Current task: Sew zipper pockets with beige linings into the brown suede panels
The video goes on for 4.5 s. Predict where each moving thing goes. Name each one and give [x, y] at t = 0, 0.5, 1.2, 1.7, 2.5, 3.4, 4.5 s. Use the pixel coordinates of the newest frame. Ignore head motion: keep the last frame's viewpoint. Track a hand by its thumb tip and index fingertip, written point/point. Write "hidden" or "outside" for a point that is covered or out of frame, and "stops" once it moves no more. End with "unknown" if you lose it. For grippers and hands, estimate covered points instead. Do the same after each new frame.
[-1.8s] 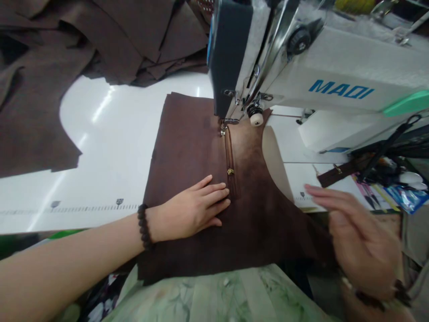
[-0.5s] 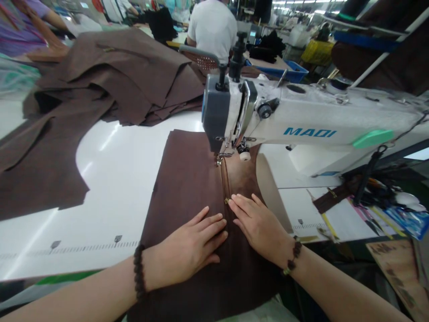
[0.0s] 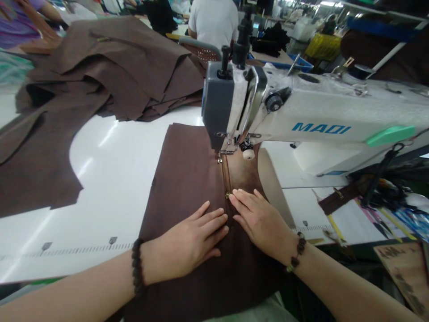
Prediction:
brown suede panel with zipper and beige lining: [214, 213] [213, 202] [212, 185] [208, 168] [212, 164] [212, 158] [210, 157]
left hand: [221, 251]/[229, 230] [221, 232]/[228, 217] [218, 207]/[226, 197] [215, 189]/[225, 182] [218, 194]/[225, 184] [217, 180]/[223, 173] [217, 177]/[221, 171]
right hand: [237, 213]/[229, 197] [234, 202]/[228, 187] [230, 184]/[226, 170] [228, 171]/[225, 160] [227, 169]/[224, 161] [228, 159]/[225, 164] [229, 161]/[225, 163]

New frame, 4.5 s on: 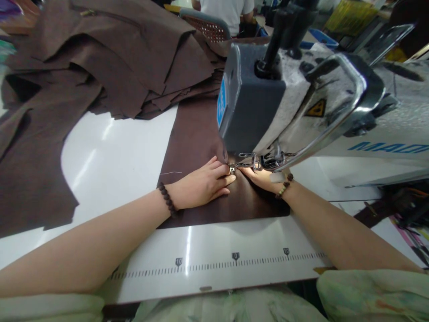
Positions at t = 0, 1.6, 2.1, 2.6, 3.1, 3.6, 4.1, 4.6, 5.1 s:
brown suede panel with zipper and beige lining: [221, 163] [274, 176] [274, 178] [281, 170] [283, 179] [277, 169] [276, 173] [273, 177] [273, 181]
left hand: [230, 190]/[234, 181] [217, 186]/[228, 181] [227, 186]/[230, 187] [223, 169]/[231, 173] [229, 184]/[231, 184] [229, 176]/[239, 176] [227, 177]/[239, 178] [239, 184]/[232, 187] [244, 190]/[236, 193]

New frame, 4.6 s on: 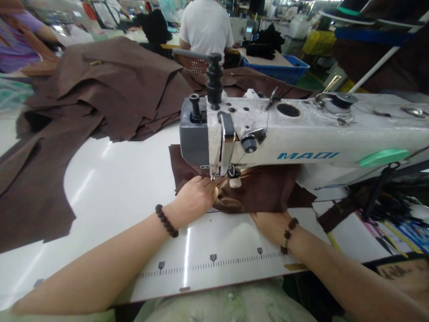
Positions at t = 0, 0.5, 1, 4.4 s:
left hand: [216, 192]/[212, 196] [220, 198]/[214, 201] [216, 193]/[210, 196] [200, 207]/[203, 206]
right hand: [247, 208]/[245, 198] [232, 197]/[230, 187] [232, 196]/[225, 184] [280, 243]/[267, 235]

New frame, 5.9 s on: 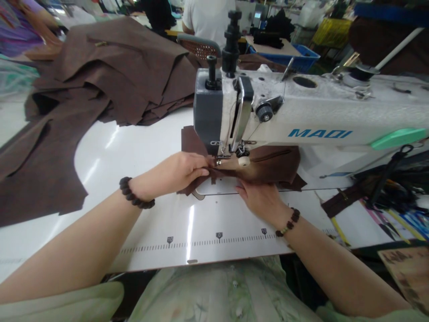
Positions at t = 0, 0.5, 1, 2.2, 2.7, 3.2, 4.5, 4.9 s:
brown suede panel with zipper and beige lining: [245, 165] [241, 170] [239, 174] [237, 174] [239, 172] [243, 206] [240, 216] [243, 221]
left hand: [212, 170]/[212, 174] [222, 179]/[216, 178] [221, 192]/[218, 173] [222, 189]/[219, 172] [221, 185]/[219, 172] [214, 181]/[217, 174] [197, 221]/[207, 213] [177, 263]/[206, 234]
right hand: [237, 187]/[237, 176] [239, 191]/[240, 184] [231, 176]/[228, 166] [224, 177]/[223, 164] [225, 177]/[227, 164] [234, 189]/[226, 187] [230, 183]/[219, 191] [228, 185]/[224, 195]

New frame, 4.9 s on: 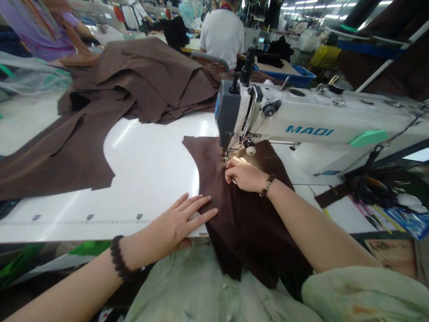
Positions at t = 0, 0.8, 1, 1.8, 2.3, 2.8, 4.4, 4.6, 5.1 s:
brown suede panel with zipper and beige lining: [247, 204] [257, 186] [255, 181] [253, 188] [244, 192] [244, 191] [250, 211] stops
left hand: [188, 238]/[216, 210] [227, 210]/[239, 211] [225, 212]/[227, 209] [250, 253]/[250, 247] [261, 260]/[265, 250] outside/[239, 317] [231, 212]/[228, 181] [231, 210]/[229, 182] [232, 209]/[235, 182]
right hand: [234, 175]/[230, 183] [255, 237]/[241, 215] [266, 232]/[248, 218] [263, 236]/[243, 220] [244, 223]/[230, 214] [240, 251]/[223, 238] [280, 163]/[277, 166] unknown

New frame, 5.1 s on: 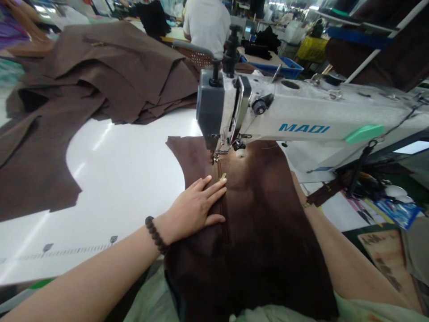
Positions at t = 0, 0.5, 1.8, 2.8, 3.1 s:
brown suede panel with zipper and beige lining: [243, 217] [245, 216] [238, 219] [232, 215] [229, 211]
left hand: [225, 219]/[226, 188] [226, 218]/[227, 189] [223, 219]/[221, 189] [222, 210]/[221, 181] [222, 204]/[220, 176]

